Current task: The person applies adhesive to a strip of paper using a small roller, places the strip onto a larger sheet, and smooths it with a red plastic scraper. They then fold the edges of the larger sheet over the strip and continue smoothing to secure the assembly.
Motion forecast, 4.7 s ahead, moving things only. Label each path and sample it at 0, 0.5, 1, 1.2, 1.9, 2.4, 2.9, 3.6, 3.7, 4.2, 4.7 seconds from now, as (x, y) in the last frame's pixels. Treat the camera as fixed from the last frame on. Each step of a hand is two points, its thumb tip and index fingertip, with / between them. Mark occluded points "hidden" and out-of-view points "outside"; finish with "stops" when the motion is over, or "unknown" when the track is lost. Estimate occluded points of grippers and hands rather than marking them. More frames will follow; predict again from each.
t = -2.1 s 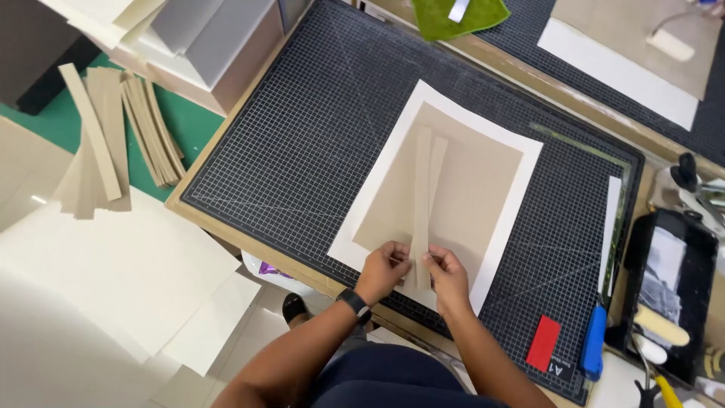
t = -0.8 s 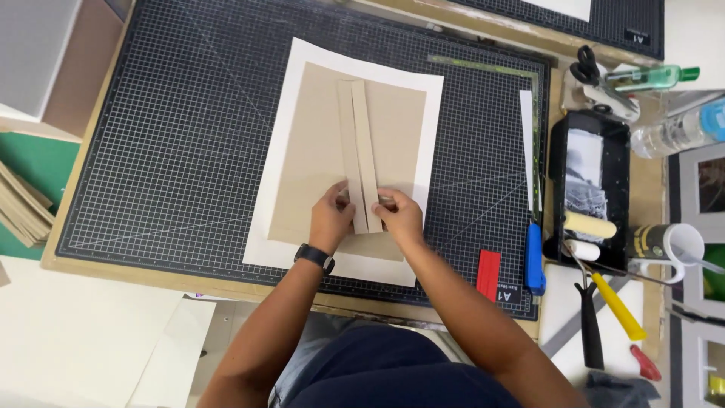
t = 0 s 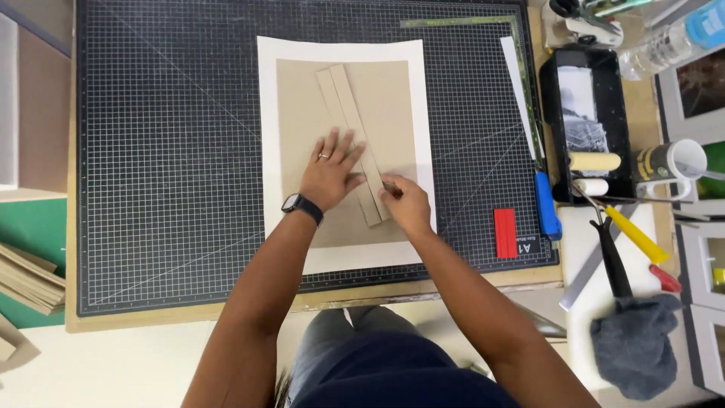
small white roller with yellow handle: (612, 212) (612, 212) (612, 212) (612, 212) (673, 200) (595, 96) (638, 132) (623, 130) (626, 119) (614, 126) (616, 135)
right hand: (382, 193)/(382, 180) (381, 195)/(382, 180) (395, 209)/(399, 190) (505, 217)/(506, 209) (689, 217)/(678, 207) (598, 107)/(601, 93) (653, 139)/(638, 134) (637, 135)/(624, 128) (633, 126)/(630, 119) (622, 133)/(619, 123) (630, 139)/(623, 138)

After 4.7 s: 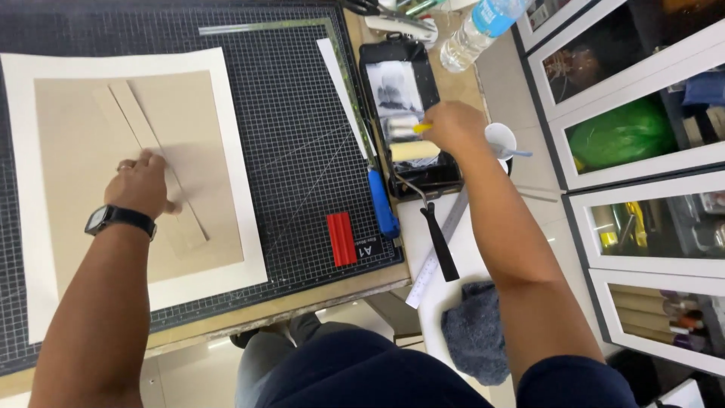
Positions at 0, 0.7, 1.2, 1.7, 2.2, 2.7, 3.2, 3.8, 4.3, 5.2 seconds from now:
small white roller with yellow handle: (418, 129) (431, 115) (432, 124) (176, 159) (141, 188) (146, 191) (132, 156) (103, 108) (114, 122) (112, 105)
left hand: (176, 207)/(161, 168) (176, 210)/(157, 166) (183, 210)/(165, 167) (177, 213)/(169, 186) (192, 250)/(181, 219) (188, 252)/(180, 225) stops
right hand: (428, 132)/(426, 132) (436, 122)/(437, 113) (434, 127)/(435, 117) (189, 175)/(182, 156) (143, 203)/(141, 192) (146, 211)/(151, 199) (135, 172)/(134, 157) (109, 122)/(105, 106) (119, 129)/(114, 120) (117, 120)/(113, 106)

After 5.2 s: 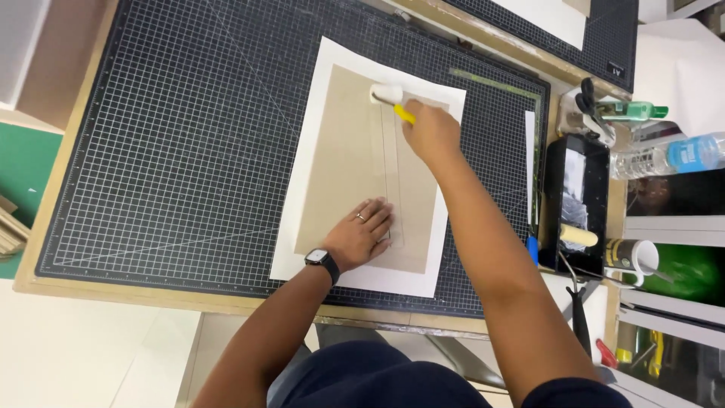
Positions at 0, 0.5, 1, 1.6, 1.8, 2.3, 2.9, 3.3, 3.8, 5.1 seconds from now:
small white roller with yellow handle: (400, 110) (406, 127) (396, 109) (401, 177) (403, 228) (399, 220) (404, 229) (402, 260) (404, 266) (404, 268)
left hand: (393, 243)/(393, 219) (392, 241)/(392, 218) (392, 242)/(391, 220) (394, 270)/(393, 242) (396, 273)/(392, 244) (398, 283)/(392, 253) (373, 298)/(376, 269) (371, 295)/(373, 268) stops
right hand: (407, 126)/(406, 113) (417, 138)/(415, 128) (401, 124)/(401, 110) (408, 193)/(407, 182) (412, 244)/(407, 233) (409, 235)/(407, 224) (412, 248)/(409, 235) (414, 280)/(408, 265) (414, 285)/(408, 269) (417, 287)/(411, 270)

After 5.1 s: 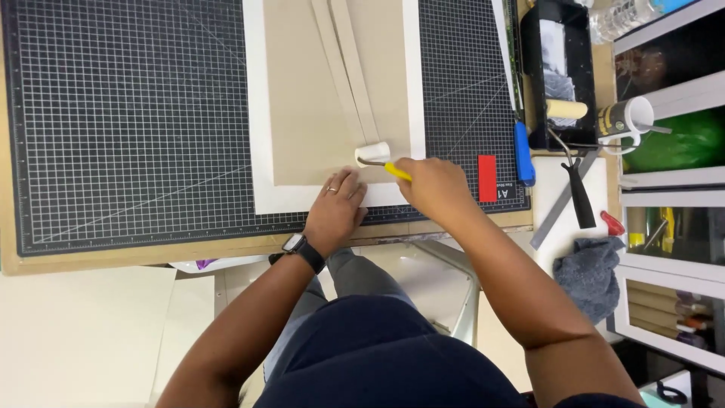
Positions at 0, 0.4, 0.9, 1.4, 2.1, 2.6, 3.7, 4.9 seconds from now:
small white roller with yellow handle: (390, 168) (389, 159) (387, 152) (347, 21) (390, 156) (434, 177) (579, 152) (579, 152)
left hand: (365, 210)/(364, 186) (365, 211)/(366, 186) (365, 213)/(366, 188) (367, 211)/(367, 189) (356, 205)/(360, 192) (350, 190)/(354, 167) (386, 166)/(353, 134) (383, 168)/(327, 155)
right hand: (406, 182)/(398, 169) (403, 171)/(395, 160) (400, 163)/(393, 152) (363, 29)/(352, 21) (405, 173)/(398, 159) (460, 197)/(451, 179) (623, 155)/(648, 134) (387, 117)/(385, 114)

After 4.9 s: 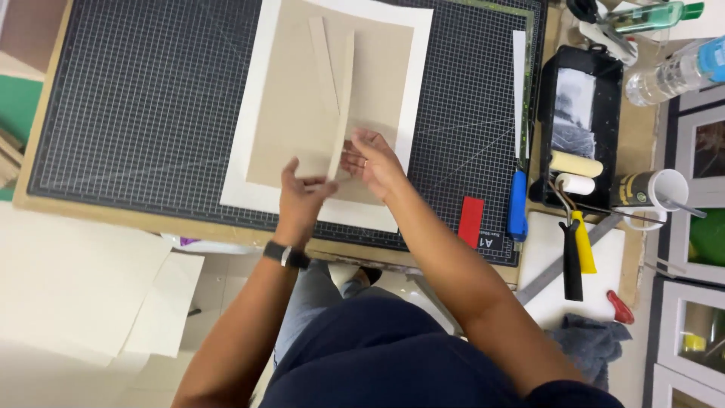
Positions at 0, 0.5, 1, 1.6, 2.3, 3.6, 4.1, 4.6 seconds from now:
tan cardboard strip: (343, 108) (403, 130) (416, 124) (410, 125) (408, 123) (410, 115) stops
left hand: (336, 183)/(292, 162) (381, 196)/(363, 152) (397, 61)/(409, 49) (402, 63)/(412, 52) (398, 58)/(413, 45) (414, 68)/(410, 45) (414, 68)/(410, 44) (407, 65)/(421, 50)
right hand: (352, 136)/(356, 133) (402, 113)/(413, 105) (402, 115)/(417, 94) (399, 117)/(410, 97) (397, 119)/(410, 99) (393, 151)/(407, 127) (391, 168)/(407, 145) (391, 168)/(406, 145)

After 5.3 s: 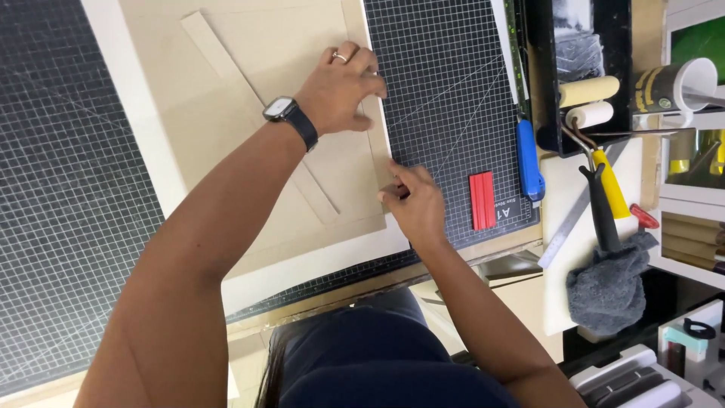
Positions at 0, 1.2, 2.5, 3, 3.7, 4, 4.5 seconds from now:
left hand: (368, 125)/(379, 97) (373, 135)/(379, 129) (373, 135)/(384, 127) (373, 133)/(385, 126) (352, 189)/(381, 170) (385, 203)/(378, 172) (373, 190)/(382, 169)
right hand: (383, 195)/(389, 162) (384, 199)/(385, 180) (356, 40)/(354, 10) (354, 40)/(343, 3) (355, 47)/(340, 7) (355, 43)/(341, 10) (349, 45)/(340, 9)

